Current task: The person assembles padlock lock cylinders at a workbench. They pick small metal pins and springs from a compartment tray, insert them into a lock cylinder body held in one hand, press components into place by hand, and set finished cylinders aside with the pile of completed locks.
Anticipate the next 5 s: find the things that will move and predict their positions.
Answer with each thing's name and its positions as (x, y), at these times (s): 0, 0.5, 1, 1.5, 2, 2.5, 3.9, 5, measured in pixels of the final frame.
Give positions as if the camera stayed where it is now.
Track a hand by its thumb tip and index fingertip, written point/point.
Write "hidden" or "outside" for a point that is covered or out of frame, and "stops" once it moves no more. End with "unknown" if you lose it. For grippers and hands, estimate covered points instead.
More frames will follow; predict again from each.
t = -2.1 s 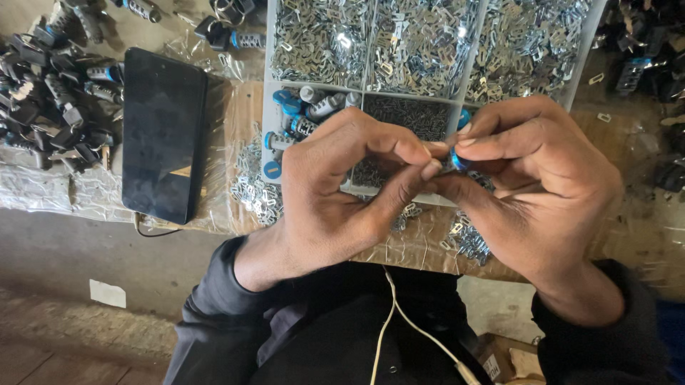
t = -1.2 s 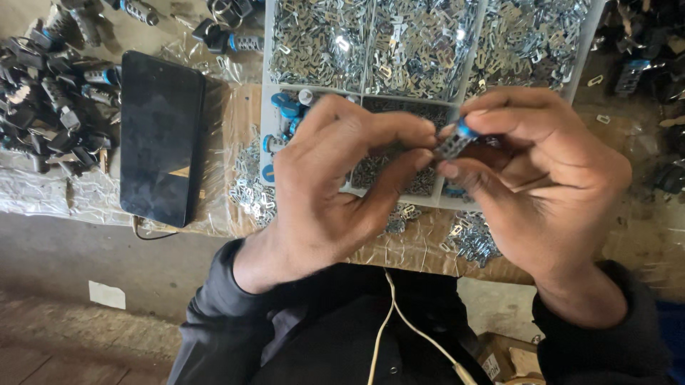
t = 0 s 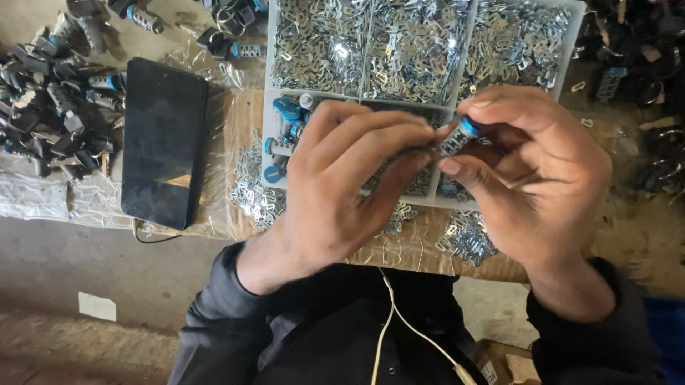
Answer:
grey lock cylinder with blue cap: (458, 137) (460, 127) (445, 140) (441, 158) (444, 162) (453, 140) (490, 297) (423, 302)
left hand: (414, 155)/(418, 132) (416, 147)/(420, 126) (399, 156)/(382, 104) (409, 155)/(405, 135) (419, 176)/(413, 138) (390, 149)/(397, 142) (520, 205)/(590, 199) (237, 261)/(235, 259)
right hand: (450, 159)/(472, 116) (454, 154)/(475, 106) (443, 155)/(457, 118) (440, 165)/(459, 137) (437, 163)/(457, 143) (452, 163)/(473, 121) (474, 314)/(504, 298) (415, 321)/(441, 296)

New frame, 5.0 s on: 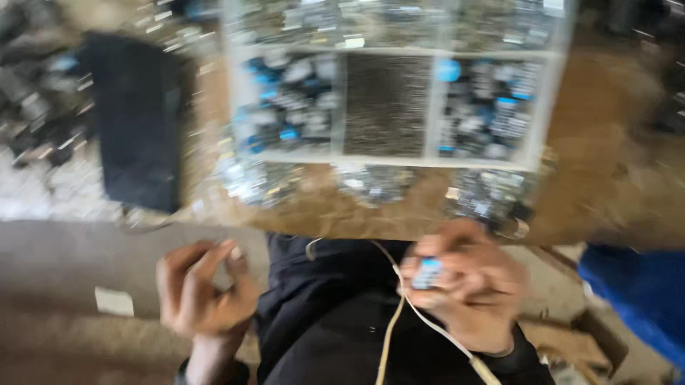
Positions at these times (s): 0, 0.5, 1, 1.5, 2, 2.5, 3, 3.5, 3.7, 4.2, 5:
grey lock cylinder with blue cap: (427, 273) (349, 288) (359, 284) (411, 285) (404, 283) (398, 280) (406, 273) (403, 277) (399, 271) (370, 296) (411, 288)
left hand: (233, 245)/(230, 243) (289, 234)/(277, 217) (288, 237)/(280, 237) (373, 277)/(383, 270) (371, 301)/(384, 282) (342, 248)/(364, 220) (351, 248)/(365, 236) (384, 277)/(388, 270) (377, 285)/(392, 272) (356, 305)/(359, 266) (350, 261)/(357, 255)
right hand: (420, 292)/(445, 265) (350, 307)/(343, 274) (359, 305)/(358, 266) (404, 304)/(417, 267) (395, 297)/(393, 268) (393, 299)/(403, 261) (401, 293)/(412, 257) (398, 297)/(405, 260) (394, 288)/(399, 255) (371, 319)/(368, 282) (407, 310)/(416, 276)

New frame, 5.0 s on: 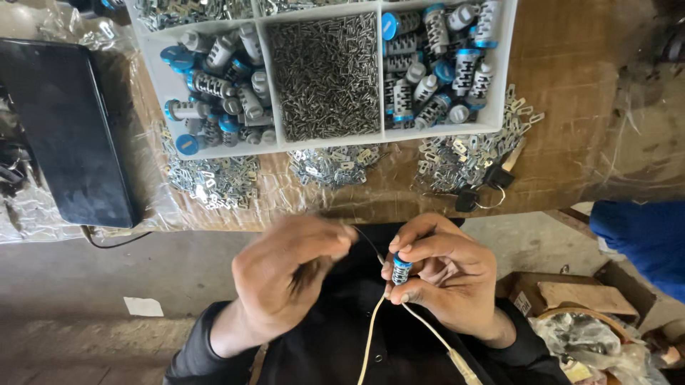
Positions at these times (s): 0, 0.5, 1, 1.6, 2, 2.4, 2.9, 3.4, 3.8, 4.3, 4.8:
grey lock cylinder with blue cap: (400, 269) (399, 262) (390, 263) (428, 273) (428, 271) (491, 269) (538, 283) (527, 291) (519, 286) (532, 284) (441, 287)
left hand: (334, 250)/(337, 244) (380, 275)/(386, 271) (367, 275)/(371, 270) (378, 244)/(408, 212) (367, 243)/(372, 238) (345, 277)/(343, 247) (368, 244)/(364, 230) (365, 211)/(371, 181) (370, 216)/(382, 191) (366, 239)/(378, 230) (387, 242)/(415, 200)
right hand: (399, 292)/(403, 257) (393, 287)/(400, 246) (386, 285)/(392, 247) (425, 290)/(433, 255) (428, 289)/(436, 251) (490, 297)/(509, 257) (533, 316)/(559, 269) (522, 322)/(544, 279) (515, 314)/(536, 273) (525, 314)/(556, 270) (440, 316)/(450, 271)

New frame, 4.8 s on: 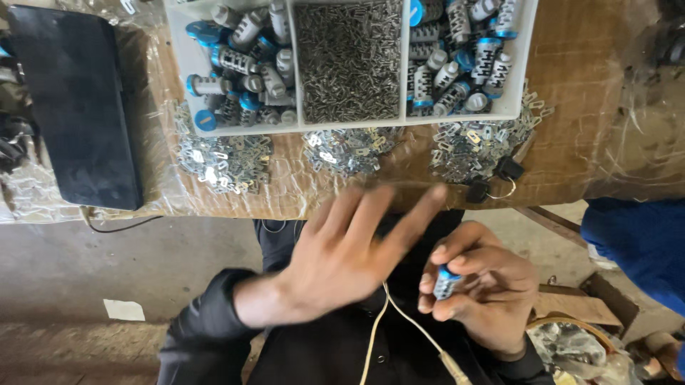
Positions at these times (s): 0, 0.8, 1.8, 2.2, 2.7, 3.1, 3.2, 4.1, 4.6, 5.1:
grey lock cylinder with blue cap: (445, 282) (408, 258) (409, 261) (405, 247) (404, 247) (369, 253) (364, 266) (408, 253) (378, 258) (523, 253)
left hand: (393, 236)/(423, 193) (394, 268)/(395, 263) (348, 228)/(351, 201) (333, 224)/(324, 220) (377, 263)/(376, 255) (340, 282)/(344, 265) (340, 291)/(343, 274) (343, 239)/(352, 220) (353, 269)/(367, 258) (436, 259)/(462, 214)
right hand: (445, 311)/(455, 266) (410, 281)/(411, 240) (407, 281)/(412, 240) (402, 269)/(408, 225) (403, 267)/(408, 227) (371, 274)/(369, 238) (367, 279)/(362, 247) (401, 280)/(410, 238) (379, 275)/(383, 235) (528, 272)/(535, 234)

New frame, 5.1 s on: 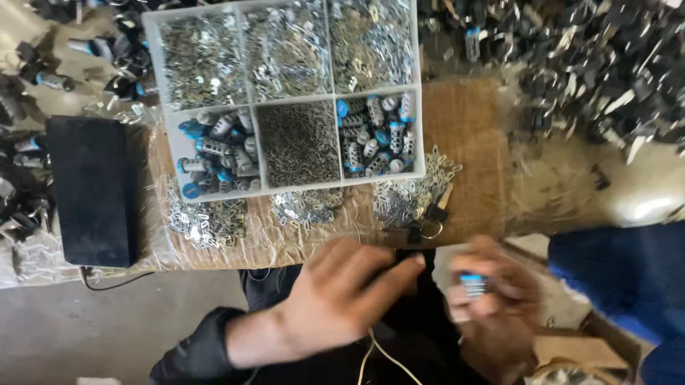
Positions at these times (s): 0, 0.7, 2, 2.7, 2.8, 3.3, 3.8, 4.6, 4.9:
grey lock cylinder with blue cap: (473, 286) (452, 230) hidden hidden hidden hidden hidden hidden hidden
grey lock cylinder with blue cap: hidden hidden hidden (350, 125) (354, 132) (351, 140) (349, 144) (351, 134) (354, 125)
pair of black-headed keys on a ring: (427, 224) (284, 247) hidden hidden hidden hidden hidden hidden hidden
left hand: (399, 296)/(412, 253) (336, 264)/(329, 249) (304, 155)/(303, 149) (316, 147)/(311, 131) (319, 143)/(313, 131) (318, 151)/(310, 136) (321, 161)/(312, 142) (312, 134)/(300, 112) (319, 154)/(319, 131)
right hand: (479, 302)/(481, 268) (473, 234)/(469, 209) (389, 147)/(385, 138) (351, 151)/(351, 108) (355, 156)/(354, 118) (357, 157)/(355, 123) (348, 159)/(353, 130) (355, 138)/(355, 112) (359, 141)/(360, 101)

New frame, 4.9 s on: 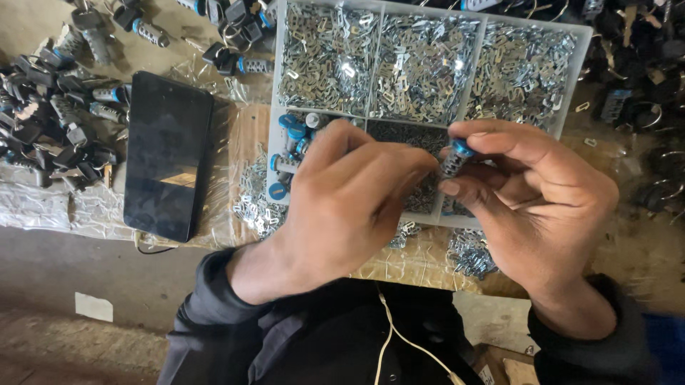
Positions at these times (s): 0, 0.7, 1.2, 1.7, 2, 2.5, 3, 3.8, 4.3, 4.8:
grey lock cylinder with blue cap: (456, 158) (461, 157) (461, 159) (448, 171) (460, 164) (456, 167) (439, 174) (399, 152) (447, 157) (452, 166)
left hand: (409, 178)/(425, 160) (420, 165)/(417, 155) (422, 173)/(423, 157) (418, 184)/(413, 163) (418, 178)/(418, 160) (414, 182)/(425, 165) (424, 193)/(416, 177) (373, 167)/(381, 150) (410, 167)/(417, 152) (419, 177)/(421, 167)
right hand: (455, 174)/(474, 137) (455, 178)/(484, 137) (455, 175)/(480, 136) (450, 187)/(468, 152) (452, 181)/(478, 145) (457, 182)/(476, 149) (449, 186)/(458, 165) (396, 174)/(406, 133) (439, 177)/(458, 133) (446, 181)/(468, 146)

